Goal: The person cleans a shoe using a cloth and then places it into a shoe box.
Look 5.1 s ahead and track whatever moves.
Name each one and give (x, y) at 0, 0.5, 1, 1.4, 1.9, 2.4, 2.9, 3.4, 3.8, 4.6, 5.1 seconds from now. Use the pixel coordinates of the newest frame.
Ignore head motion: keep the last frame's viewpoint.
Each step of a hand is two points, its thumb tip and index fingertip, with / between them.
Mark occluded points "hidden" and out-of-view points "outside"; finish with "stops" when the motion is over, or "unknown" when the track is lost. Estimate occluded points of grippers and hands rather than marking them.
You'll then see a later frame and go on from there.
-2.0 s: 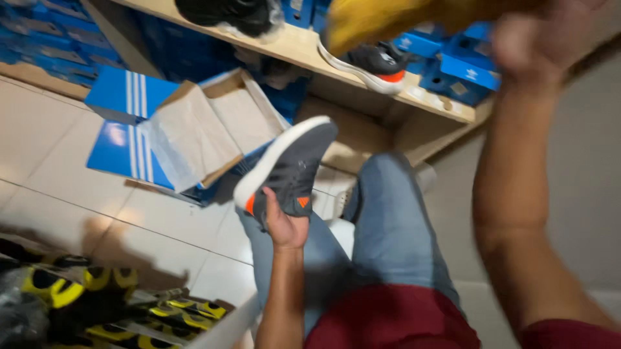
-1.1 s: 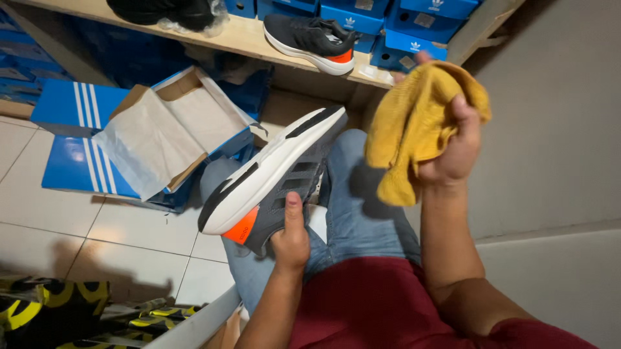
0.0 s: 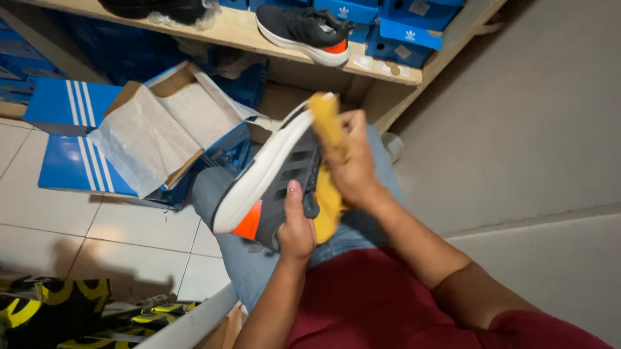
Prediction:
gray sneaker with white sole and orange heel: (277, 174) (275, 179) (271, 171) (276, 176) (276, 171) (276, 178) (299, 190) (316, 201) (324, 203) (282, 194) (293, 185)
yellow cloth: (328, 160) (331, 167) (299, 179) (317, 166) (337, 162) (322, 173) (323, 187) (318, 171) (318, 145) (347, 144) (335, 151)
left hand: (292, 202)/(293, 189) (317, 196)/(306, 187) (315, 199)/(310, 212) (311, 198)/(316, 195) (297, 177)/(306, 182) (311, 184)/(310, 214) (291, 206)/(292, 195) (310, 214)/(313, 206) (315, 220)/(317, 216) (267, 225)/(266, 200) (299, 222)/(301, 198)
right hand: (332, 146)/(336, 127) (324, 169)/(327, 152) (307, 201)/(302, 173) (312, 185)/(322, 162) (337, 141)/(341, 137) (312, 168)/(314, 156) (321, 198)/(304, 171) (325, 202)/(308, 166) (322, 175)/(307, 149) (358, 122)/(333, 119) (327, 189)/(322, 148)

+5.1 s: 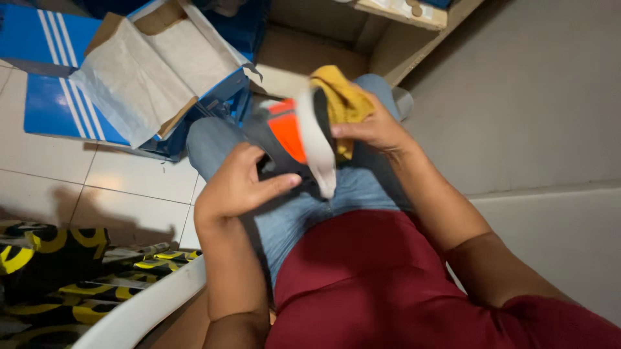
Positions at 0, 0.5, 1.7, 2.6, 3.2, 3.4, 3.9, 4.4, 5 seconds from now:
gray sneaker with white sole and orange heel: (293, 138) (292, 110) (287, 103) (286, 57) (306, 66) (313, 71) (311, 66) (260, 78) (244, 109)
yellow cloth: (342, 100) (329, 124) (361, 118) (332, 138) (345, 78) (350, 71) (349, 80) (311, 137) (299, 110)
left hand: (298, 178)/(301, 152) (285, 114)/(290, 147) (349, 160)/(330, 162) (320, 132)/(307, 154) (340, 151)/(319, 170) (341, 150)/(325, 160) (337, 146)/(316, 170) (252, 122)/(275, 125) (252, 133)/(250, 116)
right hand: (330, 143)/(327, 96) (327, 149)/(335, 101) (360, 121)/(371, 90) (332, 133)/(331, 100) (340, 57)/(343, 17) (346, 53)/(352, 15) (341, 60)/(337, 26) (313, 161)/(297, 141) (293, 139)/(290, 115)

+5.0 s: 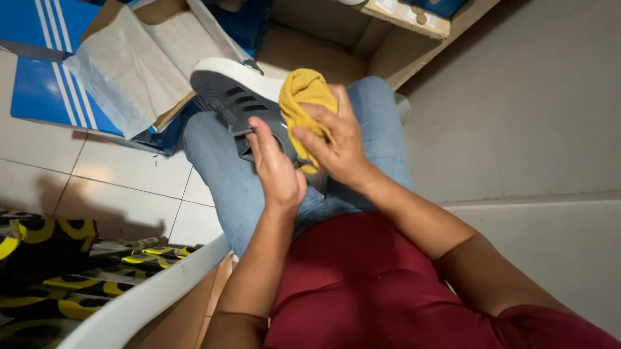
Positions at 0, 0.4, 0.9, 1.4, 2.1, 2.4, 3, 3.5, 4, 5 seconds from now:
gray sneaker with white sole and orange heel: (248, 105) (239, 106) (241, 99) (231, 92) (319, 87) (339, 111) (303, 116) (288, 108) (346, 128) (321, 159)
yellow cloth: (305, 109) (301, 111) (306, 107) (319, 110) (358, 115) (366, 63) (375, 18) (311, 59) (308, 96) (350, 75)
left hand: (255, 129)/(253, 112) (266, 148)/(258, 139) (228, 131)/(246, 104) (247, 119)/(254, 101) (348, 142)/(345, 150) (333, 158)/(341, 147) (258, 155)/(282, 122) (263, 150)/(268, 119) (295, 144)/(311, 126) (273, 126)/(303, 127)
right hand: (296, 138)/(295, 113) (285, 132)/(288, 116) (298, 122)/(304, 99) (312, 112)/(313, 107) (346, 74)/(359, 52) outside (377, 44)/outside (322, 103)/(311, 63) (412, 29)/(374, 47) (342, 86)/(364, 52)

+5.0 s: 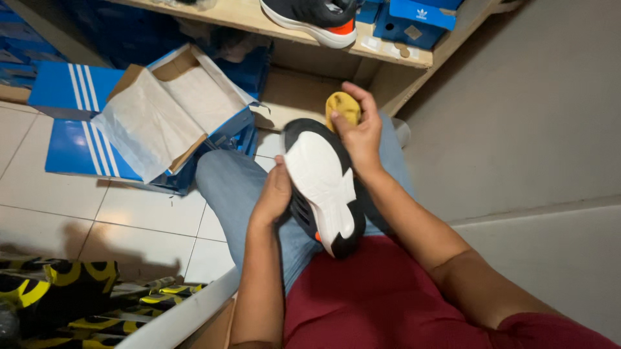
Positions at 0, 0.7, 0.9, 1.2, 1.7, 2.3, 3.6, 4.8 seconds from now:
gray sneaker with white sole and orange heel: (323, 186) (290, 189) (282, 193) (294, 201) (292, 207) (286, 194) (301, 207) (235, 177)
yellow cloth: (342, 109) (370, 121) (384, 106) (432, 98) (290, 156) (304, 182) (282, 151) (298, 186)
left hand: (276, 160)/(304, 158) (249, 167)/(254, 129) (233, 163)/(248, 128) (245, 173)/(262, 125) (259, 174)/(271, 129) (256, 165)/(261, 129) (264, 161)/(281, 136) (161, 185)/(164, 144)
right hand: (336, 119)/(352, 88) (390, 87)/(387, 62) (424, 91)/(435, 48) (472, 110)/(536, 68) (305, 196)/(282, 179) (322, 213)/(294, 195) (294, 182)/(271, 173) (315, 200)/(302, 180)

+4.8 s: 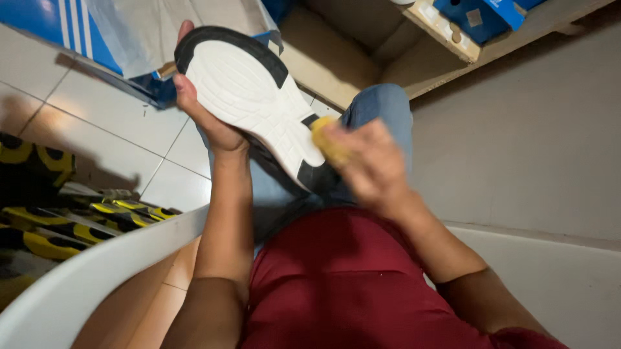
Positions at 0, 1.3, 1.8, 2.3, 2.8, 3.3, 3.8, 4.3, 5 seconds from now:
gray sneaker with white sole and orange heel: (257, 105) (257, 95) (271, 111) (271, 104) (304, 118) (259, 80) (204, 90) (204, 89) (190, 76)
yellow cloth: (328, 139) (309, 104) (325, 118) (323, 104) (310, 66) (282, 57) (222, 85) (237, 82) (234, 113)
left hand: (171, 82)/(183, 33) (186, 81)/(166, 56) (208, 99)/(218, 47) (219, 101)/(217, 51) (299, 126)/(280, 64) (291, 110)/(241, 55) (206, 79)/(189, 57) (180, 64)/(176, 54) (97, 60)/(168, 50)
right hand: (340, 160)/(335, 133) (318, 131)/(307, 92) (344, 153)/(337, 104) (345, 136)/(332, 89) (327, 116)/(320, 66) (300, 101)/(293, 53) (240, 114)/(226, 69) (246, 110)/(240, 90) (238, 156)/(218, 141)

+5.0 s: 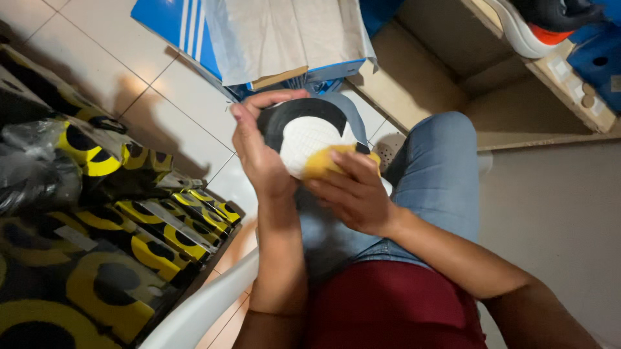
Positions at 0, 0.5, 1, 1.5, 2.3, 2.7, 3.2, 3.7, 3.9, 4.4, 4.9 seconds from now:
gray sneaker with white sole and orange heel: (309, 138) (302, 150) (312, 161) (319, 148) (304, 149) (301, 144) (280, 128) (305, 138) (310, 136) (342, 118) (361, 104)
yellow cloth: (330, 161) (334, 151) (326, 129) (318, 143) (334, 147) (331, 155) (313, 153) (352, 162) (368, 161) (390, 197) (401, 191)
left hand: (232, 117)/(293, 107) (228, 141)/(299, 113) (246, 159)/(317, 117) (255, 171)/(314, 110) (228, 133)/(272, 106) (231, 125)/(261, 107) (227, 121)/(251, 103) (223, 125)/(237, 108) (227, 123)/(245, 103) (317, 119)/(285, 85) (376, 161)/(352, 131)
right hand: (325, 204)/(309, 187) (331, 178)/(323, 150) (350, 154)/(331, 119) (322, 148)/(305, 131) (339, 167)/(329, 144) (338, 169)/(331, 145) (284, 184)/(279, 138) (342, 190)/(356, 141) (350, 190)/(370, 136) (396, 160)/(407, 147) (422, 149)/(410, 148)

